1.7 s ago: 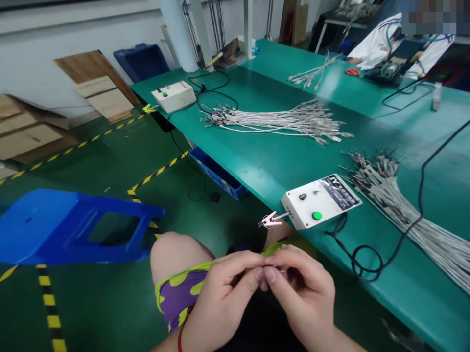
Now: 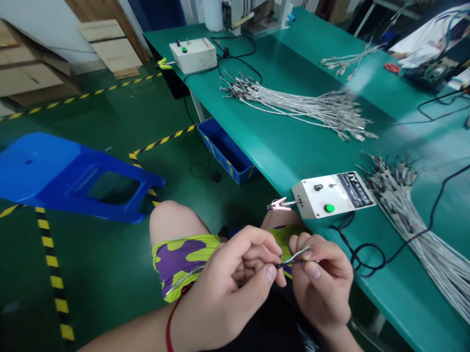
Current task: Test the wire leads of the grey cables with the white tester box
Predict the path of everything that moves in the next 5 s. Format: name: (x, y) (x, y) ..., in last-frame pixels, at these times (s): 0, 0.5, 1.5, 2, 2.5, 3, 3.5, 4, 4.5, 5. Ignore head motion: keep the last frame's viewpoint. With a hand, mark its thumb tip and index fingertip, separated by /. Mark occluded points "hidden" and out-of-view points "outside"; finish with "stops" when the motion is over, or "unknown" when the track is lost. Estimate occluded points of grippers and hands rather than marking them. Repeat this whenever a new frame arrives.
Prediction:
grey cable with coloured wire leads: (279, 265) (279, 267) (279, 262) (270, 236) (263, 229) (258, 225) (249, 216) (250, 210) (250, 208) (253, 215)
left hand: (274, 265)/(279, 260) (275, 258)/(279, 260) (281, 250)/(279, 254) (270, 236)/(274, 245) (262, 230)/(264, 236) (264, 228)/(263, 223) (262, 216)/(258, 219) (263, 210)/(257, 214) (264, 206)/(260, 210) (254, 207)/(262, 214)
right hand: (309, 260)/(307, 264) (303, 257)/(305, 257) (284, 252)/(287, 256) (275, 237)/(276, 237) (268, 227)/(269, 229) (267, 226)/(270, 230) (273, 218)/(267, 221) (286, 208)/(275, 212) (292, 203)/(279, 203) (288, 210)/(271, 215)

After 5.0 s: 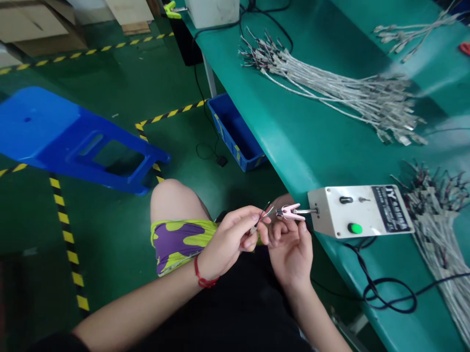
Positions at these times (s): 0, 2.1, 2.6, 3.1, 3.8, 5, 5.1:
grey cable with coloured wire leads: (258, 221) (272, 237) (265, 232) (268, 222) (258, 212) (261, 210) (261, 210)
right hand: (300, 220)/(279, 222) (279, 249)/(276, 243) (267, 235)/(268, 235) unknown

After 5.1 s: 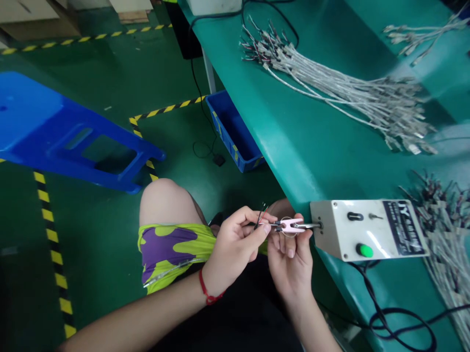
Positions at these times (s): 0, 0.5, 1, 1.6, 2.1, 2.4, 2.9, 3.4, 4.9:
grey cable with coloured wire leads: (258, 224) (258, 225) (259, 224) (252, 239) (255, 258) (269, 286) (270, 273) (254, 246) (257, 227)
left hand: (270, 223)/(265, 230) (271, 224)/(268, 230) (270, 225)/(265, 229) (265, 241)/(259, 244) (271, 268)/(263, 269) (286, 302)/(291, 316) (276, 283)/(277, 298) (264, 251)/(265, 256) (271, 225)/(265, 237)
right hand: (309, 225)/(296, 216) (310, 226)/(295, 219) (318, 264)/(363, 257) (280, 262)/(281, 249) (275, 269)/(276, 263) (280, 260)/(278, 266) (279, 278)/(283, 271) (280, 254)/(277, 256) (305, 226)/(294, 219)

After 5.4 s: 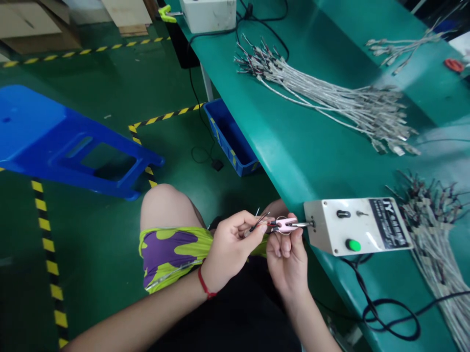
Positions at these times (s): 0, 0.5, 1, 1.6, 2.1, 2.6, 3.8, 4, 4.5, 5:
grey cable with coloured wire leads: (254, 227) (257, 226) (254, 227) (248, 245) (252, 261) (264, 273) (248, 228) (251, 225) (252, 226) (254, 227)
left hand: (267, 224)/(266, 232) (268, 225)/(266, 233) (268, 226)/(265, 235) (260, 247)/(261, 254) (261, 268)/(261, 276) (270, 288)/(278, 292) (262, 226)/(266, 227) (264, 224)/(267, 225) (263, 223)/(264, 229) (265, 225)/(266, 230)
right hand: (299, 225)/(289, 218) (313, 260)/(347, 251) (325, 254)/(360, 249) (270, 257)/(270, 247) (267, 271)/(270, 260) (270, 259)/(269, 268) (298, 230)/(286, 223) (299, 227)/(289, 219) stops

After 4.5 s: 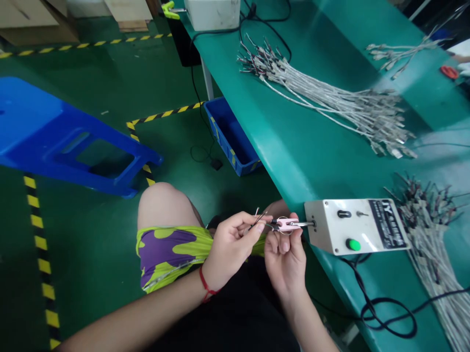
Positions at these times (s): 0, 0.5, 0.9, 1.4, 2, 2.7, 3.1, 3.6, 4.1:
grey cable with coloured wire leads: (253, 225) (255, 225) (257, 225) (259, 226) (257, 226) (250, 233) (259, 262) (262, 277) (270, 268)
left hand: (265, 222)/(265, 228) (266, 224)/(267, 229) (265, 226)/(267, 231) (267, 226)/(269, 231) (268, 225)/(268, 231) (259, 233)/(259, 240) (266, 267)/(271, 272) (271, 282)/(277, 287) (280, 297)/(284, 305)
right hand: (300, 224)/(290, 218) (299, 225)/(290, 216) (300, 225)/(290, 216) (299, 226)/(289, 215) (314, 255)/(353, 250) (301, 265)/(312, 254) (273, 275)/(276, 264) (280, 280)/(283, 274) (277, 265)/(277, 268)

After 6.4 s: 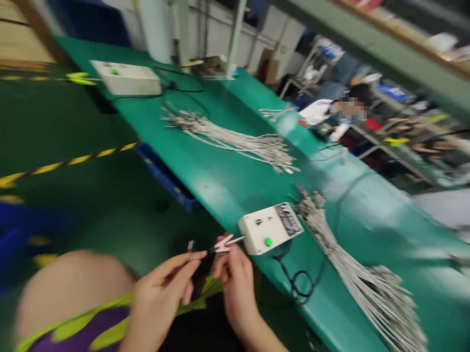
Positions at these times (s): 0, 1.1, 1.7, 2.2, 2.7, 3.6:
grey cable with coloured wire leads: (198, 256) (192, 255) (192, 255) (194, 255) (194, 255) (200, 303)
left hand: (195, 261)/(197, 260) (199, 253)/(200, 256) (200, 251)/(202, 256) (200, 252)/(202, 258) (199, 255)/(204, 254) (200, 310)/(202, 306)
right hand: (231, 247)/(215, 255) (228, 243)/(223, 237) (228, 244)/(223, 236) (232, 263)/(236, 254) (250, 258)/(270, 239) (213, 301)/(213, 292)

